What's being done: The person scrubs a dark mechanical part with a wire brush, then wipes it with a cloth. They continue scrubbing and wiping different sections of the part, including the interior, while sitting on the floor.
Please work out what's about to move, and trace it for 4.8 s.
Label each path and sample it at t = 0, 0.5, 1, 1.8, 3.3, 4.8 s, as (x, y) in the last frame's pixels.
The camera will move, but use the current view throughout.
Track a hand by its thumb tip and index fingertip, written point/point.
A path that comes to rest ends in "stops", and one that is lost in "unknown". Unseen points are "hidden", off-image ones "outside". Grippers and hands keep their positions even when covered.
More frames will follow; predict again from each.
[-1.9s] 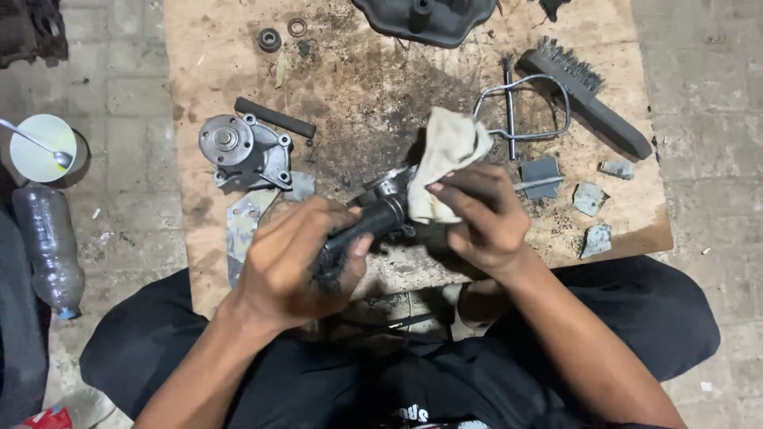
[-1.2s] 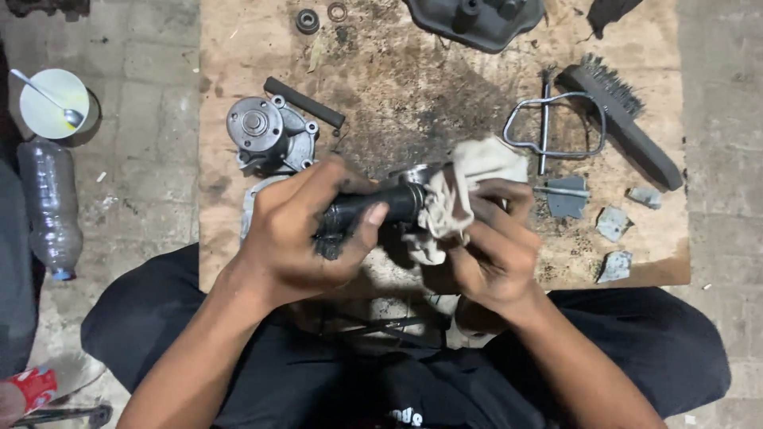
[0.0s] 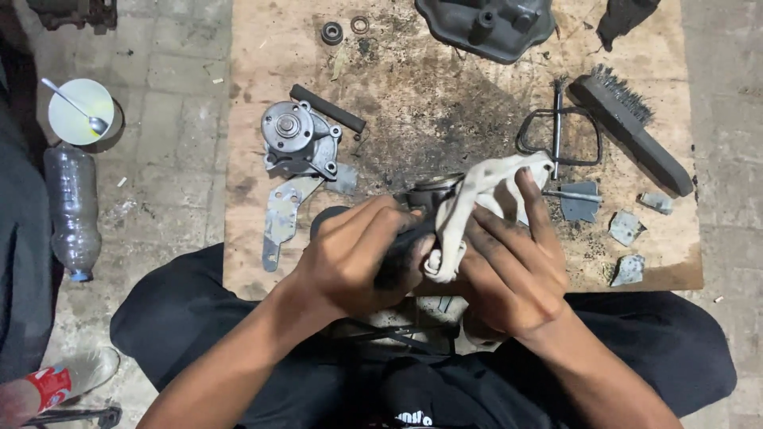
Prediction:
dark metal engine part with tube: (417, 226) (437, 225) (410, 231) (449, 224) (450, 213) (451, 206)
stained white cloth: (477, 197) (620, 223) (457, 202) (590, 239) (552, 245) (472, 266)
left hand: (422, 245)/(417, 225) (421, 252)/(417, 234) (420, 249)/(419, 231) (435, 245)/(419, 230) (432, 235)/(424, 221) (437, 233)/(426, 218)
right hand: (450, 245)/(456, 240) (640, 233)/(733, 204) (450, 250)/(435, 204) (599, 258)/(597, 219) (555, 274)/(601, 244) (482, 234)/(487, 262)

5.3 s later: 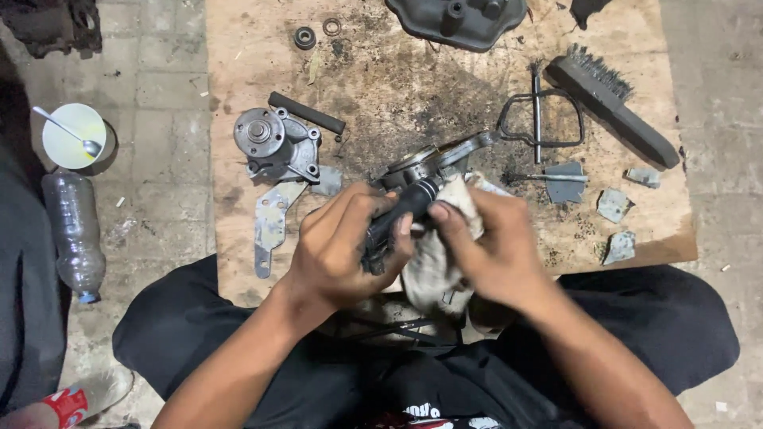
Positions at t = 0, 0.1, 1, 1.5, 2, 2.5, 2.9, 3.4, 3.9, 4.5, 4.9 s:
dark metal engine part with tube: (415, 194) (414, 195) (413, 169) (403, 189) (405, 211) (399, 206) (399, 206) (405, 192) (431, 177) (432, 165) (433, 165)
stained white cloth: (439, 248) (438, 241) (387, 234) (405, 240) (442, 256) (430, 332) (375, 273) (405, 238) (405, 220) (402, 219) (394, 215)
left hand: (407, 228)/(389, 205) (404, 222)/(388, 207) (357, 291)/(373, 207) (332, 272)/(346, 184) (348, 300)/(346, 236) (388, 335)/(387, 319) (304, 276)/(285, 276) (410, 239)/(375, 198) (387, 212)/(358, 193) (399, 200)/(353, 198) (385, 180)/(359, 202)
right hand: (437, 218)/(441, 226) (436, 213)/(437, 235) (376, 265)/(359, 202) (397, 247)/(385, 248) (427, 270)/(438, 246) (461, 401)/(405, 306) (471, 249)/(482, 217) (444, 257)/(408, 190) (412, 208)/(416, 158) (424, 204)/(415, 158) (407, 204)/(411, 154)

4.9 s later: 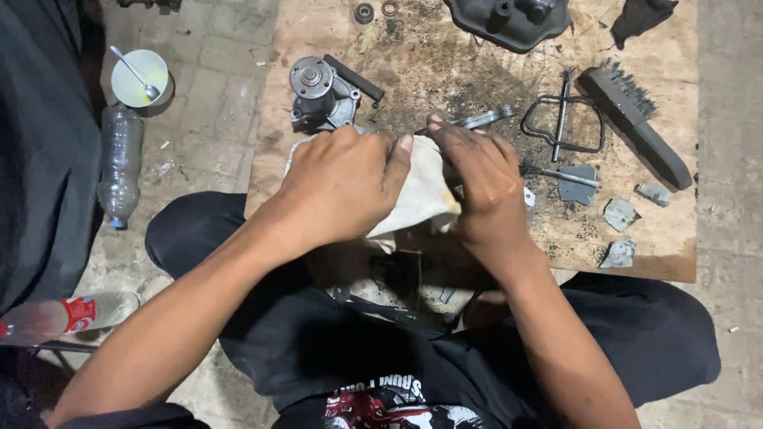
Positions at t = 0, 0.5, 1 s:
dark metal engine part with tube: (448, 141) (441, 155) (452, 140)
stained white cloth: (405, 185) (354, 145) (414, 157)
left hand: (402, 147)/(375, 170) (341, 140)/(349, 140) (409, 160)/(372, 147)
right hand: (418, 176)/(430, 129) (416, 179)/(436, 129) (418, 176)/(448, 122)

